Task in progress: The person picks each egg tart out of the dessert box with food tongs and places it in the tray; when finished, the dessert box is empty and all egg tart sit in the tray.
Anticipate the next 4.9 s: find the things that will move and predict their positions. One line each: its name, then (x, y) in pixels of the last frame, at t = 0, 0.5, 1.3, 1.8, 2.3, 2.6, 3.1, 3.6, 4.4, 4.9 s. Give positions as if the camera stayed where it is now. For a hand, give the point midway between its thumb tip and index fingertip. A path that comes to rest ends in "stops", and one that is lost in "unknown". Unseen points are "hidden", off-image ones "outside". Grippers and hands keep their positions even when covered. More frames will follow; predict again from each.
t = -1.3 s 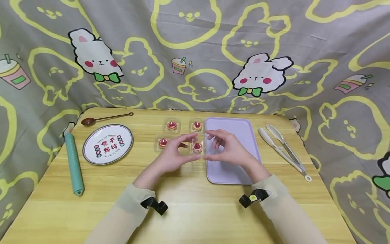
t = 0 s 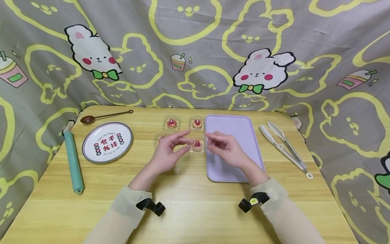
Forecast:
clear plastic dome lid: (197, 141) (197, 144) (196, 148) (195, 151) (194, 159) (195, 163) (195, 165) stops
left hand: (191, 141) (190, 144) (192, 147) (191, 150) (189, 158) (188, 163) (189, 165) (189, 166) (166, 148) (159, 140)
right hand: (206, 141) (206, 139) (202, 146) (201, 150) (199, 159) (199, 163) (200, 166) (200, 167) (196, 154) (176, 142)

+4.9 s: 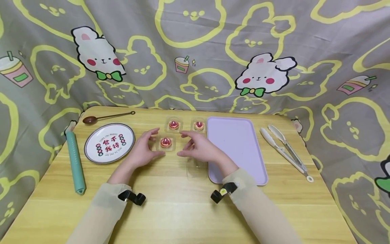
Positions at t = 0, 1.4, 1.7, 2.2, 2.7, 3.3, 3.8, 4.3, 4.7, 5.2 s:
clear plastic dome lid: (166, 142) (165, 144) (165, 144) (165, 144) (166, 144) (166, 143) (168, 142) (178, 142) (187, 142) (193, 143)
left hand: (161, 141) (163, 146) (163, 147) (163, 147) (164, 147) (165, 148) (163, 146) (159, 142) (177, 137) (189, 143)
right hand: (179, 143) (168, 144) (168, 144) (168, 144) (168, 146) (166, 144) (169, 143) (179, 142) (189, 145) (197, 145)

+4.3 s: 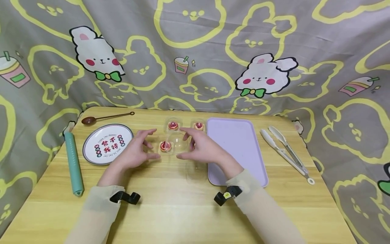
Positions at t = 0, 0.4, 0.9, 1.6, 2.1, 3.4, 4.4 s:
clear plastic dome lid: (177, 143) (186, 144) (192, 145) (194, 145) (194, 146) (182, 153) (172, 164)
left hand: (158, 143) (176, 138) (189, 145) (188, 145) (187, 143) (176, 152) (165, 165)
right hand: (178, 144) (188, 147) (196, 146) (201, 145) (202, 143) (190, 152) (178, 165)

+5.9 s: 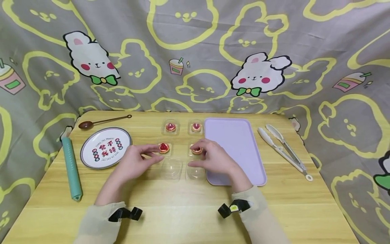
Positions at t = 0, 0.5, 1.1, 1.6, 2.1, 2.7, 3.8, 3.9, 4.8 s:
left hand: (162, 153) (176, 139) (188, 127) (189, 125) (192, 126) (193, 126) (195, 131) stops
right hand: (190, 157) (205, 140) (204, 127) (199, 124) (198, 125) (198, 126) stops

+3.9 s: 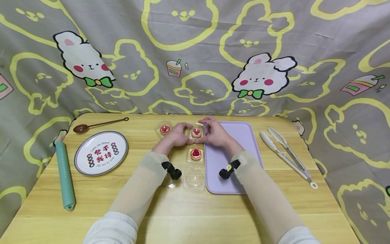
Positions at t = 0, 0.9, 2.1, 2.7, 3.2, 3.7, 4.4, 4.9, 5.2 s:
clear plastic dome lid: (196, 131) (196, 131) (196, 134) (193, 141) (192, 143) (191, 144) (191, 148) (191, 150) (188, 150)
left hand: (194, 134) (194, 135) (190, 130) (189, 139) (188, 143) (185, 145) (187, 147) (186, 145) (182, 146)
right hand: (197, 132) (199, 132) (198, 136) (198, 140) (199, 144) (199, 147) (199, 145) (197, 146) (194, 147)

